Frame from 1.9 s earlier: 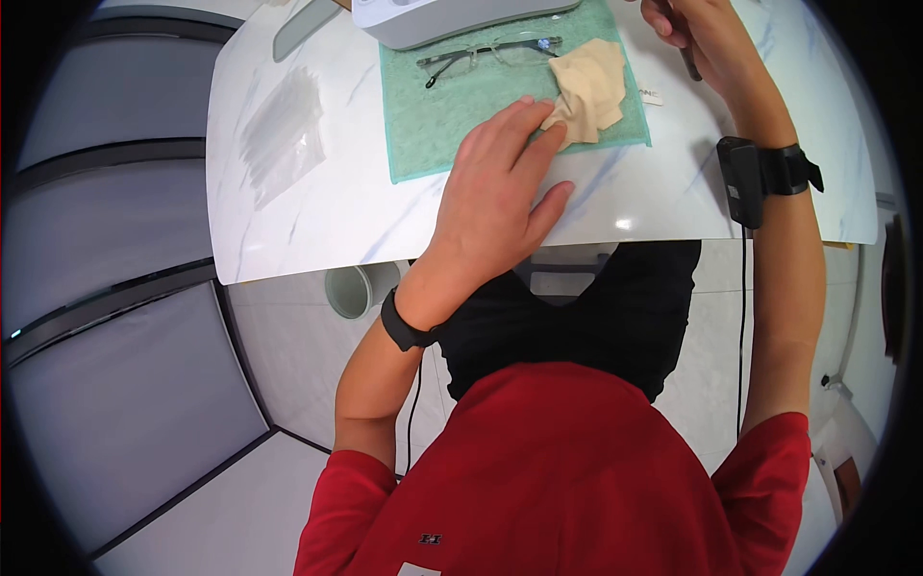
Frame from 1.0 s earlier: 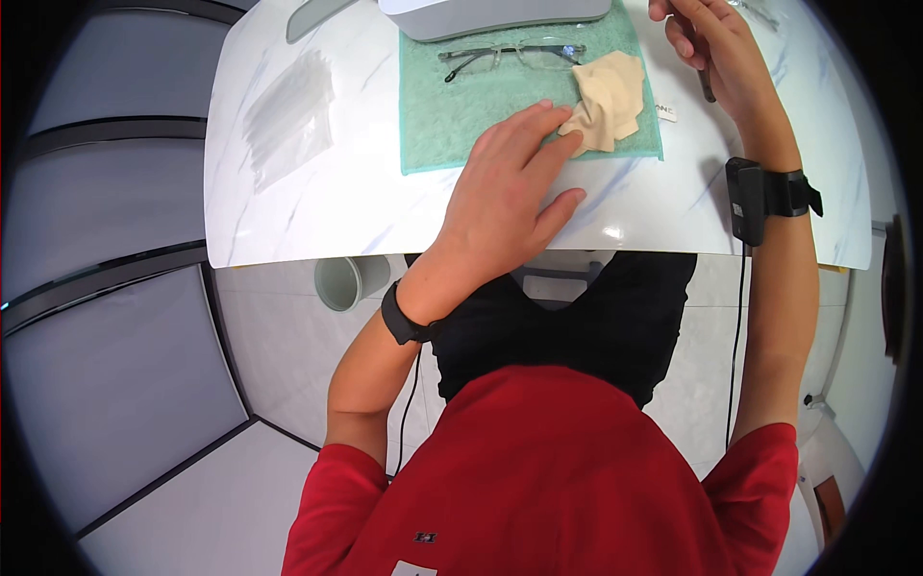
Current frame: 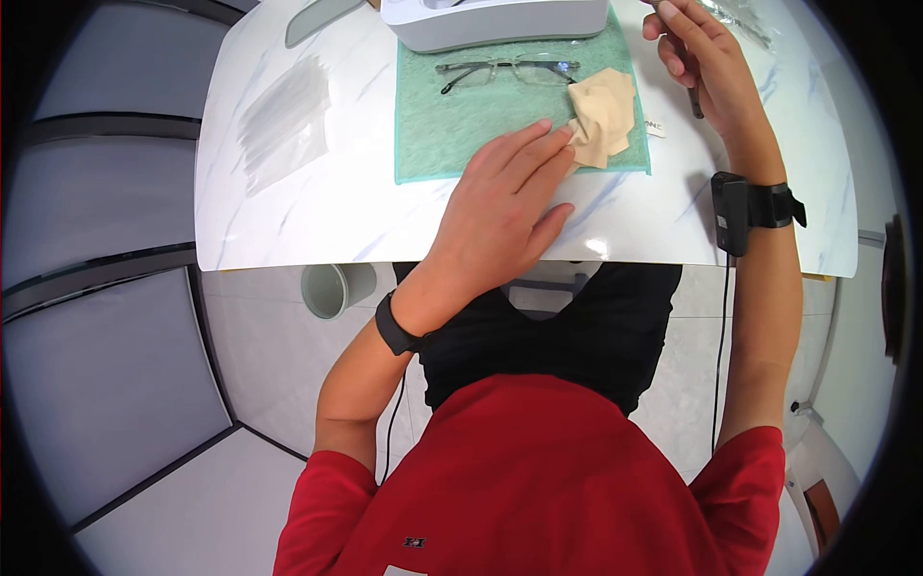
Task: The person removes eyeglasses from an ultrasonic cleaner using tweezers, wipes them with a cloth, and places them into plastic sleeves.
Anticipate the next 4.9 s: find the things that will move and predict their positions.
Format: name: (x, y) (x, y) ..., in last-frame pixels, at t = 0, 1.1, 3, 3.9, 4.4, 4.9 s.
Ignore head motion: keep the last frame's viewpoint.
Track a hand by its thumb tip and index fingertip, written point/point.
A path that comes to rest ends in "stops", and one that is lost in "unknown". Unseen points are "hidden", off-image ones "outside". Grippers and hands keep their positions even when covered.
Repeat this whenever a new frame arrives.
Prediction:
long metal tweezers: (666, 24) (658, 5) outside outside outside outside
left hand: (559, 209)/(574, 157) (778, 456)/(765, 384) (845, 429)/(843, 408) (815, 450)/(811, 411) (796, 448)/(788, 402) (709, 474)/(707, 438)

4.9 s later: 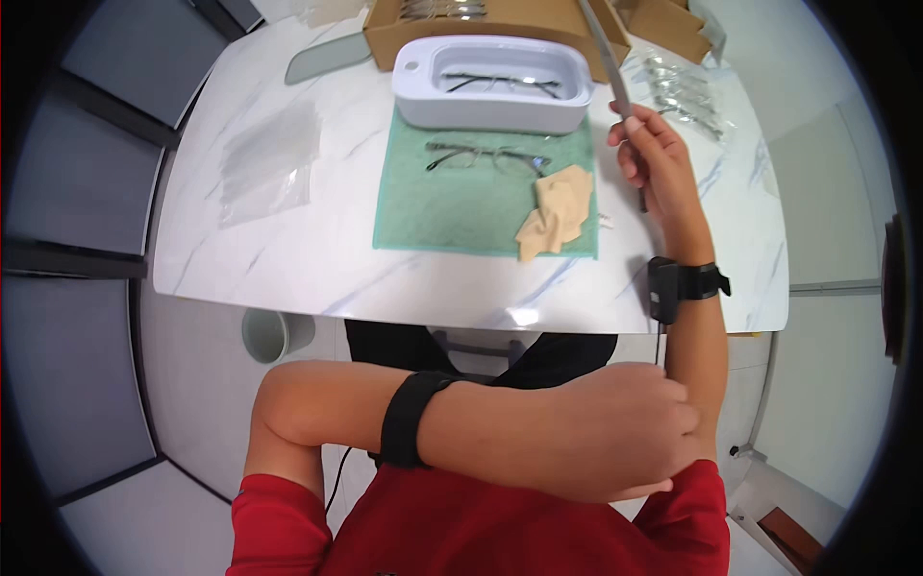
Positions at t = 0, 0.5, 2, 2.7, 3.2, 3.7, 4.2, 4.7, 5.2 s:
long metal tweezers: (622, 98) (559, 111) (598, 148) (613, 197) (606, 218) stops
thin dark-armed eyeglasses: (487, 157) (487, 157) (487, 157) (487, 157) (504, 163) (505, 173) (496, 191) (517, 230) (501, 194)
beige wiping cloth: (557, 210) (557, 210) (557, 210) (557, 210) (557, 210) (553, 211) (544, 190) (527, 185) (520, 229)
left hand: (655, 489)/(649, 461) (600, 458)/(587, 438) (502, 358)/(484, 340) (473, 208)/(468, 176) (482, 169)/(474, 161) (487, 181)/(480, 177) (471, 184)/(491, 198) (501, 230)/(504, 244) (495, 197)/(495, 208)
right hand: (627, 122)/(611, 110) (598, 174)/(588, 147) (676, 215)/(676, 203) (649, 210)/(663, 202) (668, 220)/(676, 209) (564, 229)/(576, 196) (550, 215)/(559, 193) (520, 201)/(521, 184) (528, 256)/(519, 239)

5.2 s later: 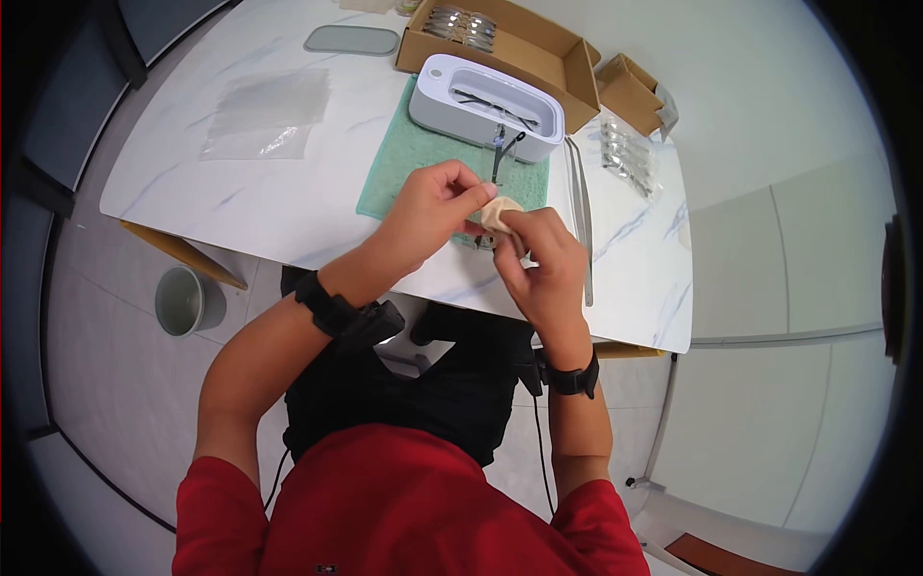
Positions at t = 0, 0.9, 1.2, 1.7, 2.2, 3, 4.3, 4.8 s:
thin dark-armed eyeglasses: (493, 187) (494, 191) (490, 191) (468, 173) (475, 219) (440, 225) (448, 209) (445, 205)
beige wiping cloth: (499, 217) (506, 231) (492, 241) (529, 197) (518, 188) stops
left hand: (490, 188)/(484, 197) (492, 198)/(486, 204) (486, 198)/(475, 201) (462, 160)/(472, 177) (461, 236)/(450, 221) (419, 222)/(407, 197) (301, 148)/(278, 145) (273, 159)/(263, 166)
right hand: (506, 237)/(506, 220) (517, 225)/(511, 216) (506, 243)/(506, 235) (541, 205)/(547, 189) (506, 219)/(506, 198) (480, 238)/(484, 238) (491, 229)/(494, 231) (490, 226)/(490, 229)

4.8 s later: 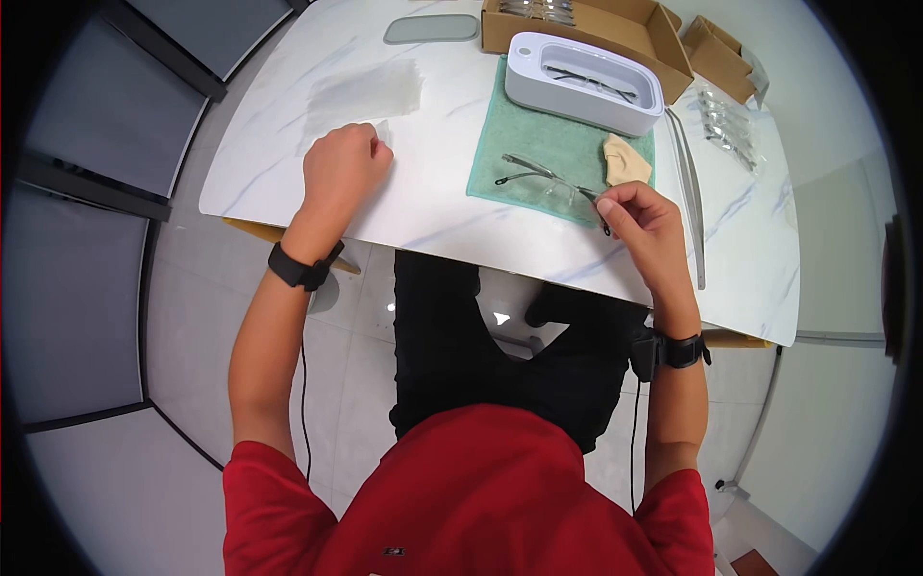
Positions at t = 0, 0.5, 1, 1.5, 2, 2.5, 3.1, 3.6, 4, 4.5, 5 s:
thin dark-armed eyeglasses: (554, 184) (467, 171) (469, 194) (458, 190) (427, 203) (450, 191) (482, 207) (534, 202) (718, 153) (738, 171) (732, 164)
clear plastic sleeve: (353, 135) (364, 157) (376, 163) (405, 180) (409, 201) (452, 190) (496, 206) (551, 201) (725, 155) (742, 173) (737, 167)
left hand: (374, 149)/(365, 156) (397, 177)/(389, 183) (410, 183)/(404, 187) (446, 199)/(438, 205) (464, 213)/(454, 217) (484, 210)/(475, 197) (482, 231)/(480, 192) (543, 231)/(526, 204) (541, 261)/(550, 213) (421, 384)/(436, 336) (421, 391)/(443, 337)
right hand: (600, 204)/(600, 208) (506, 201)/(513, 196) (500, 225)/(508, 219) (487, 209)/(494, 199) (484, 210)/(493, 198) (505, 193)/(502, 188) (534, 193)/(530, 187) (597, 208)/(594, 187) (772, 176)/(766, 175) (771, 185)/(768, 188) (760, 178)/(758, 182)

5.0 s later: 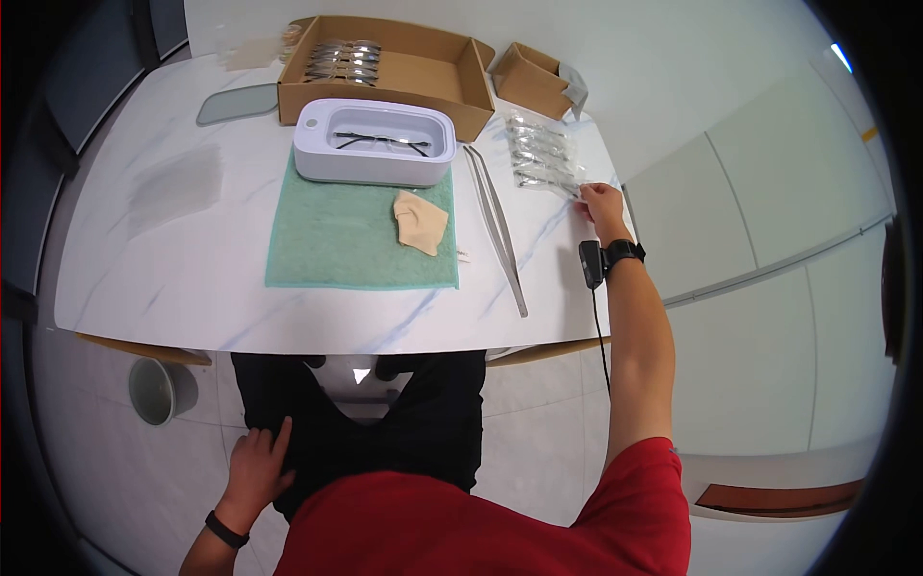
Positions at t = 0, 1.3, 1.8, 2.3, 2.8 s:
left hand: (288, 476)/(288, 423) (288, 475)/(286, 414) (279, 460)/(285, 406) (286, 457)/(301, 402) (290, 465)/(303, 409)
right hand: (581, 186)/(579, 191) (510, 383)/(509, 374) (424, 399)/(419, 374) (416, 410)/(418, 376) (402, 384)/(406, 344)

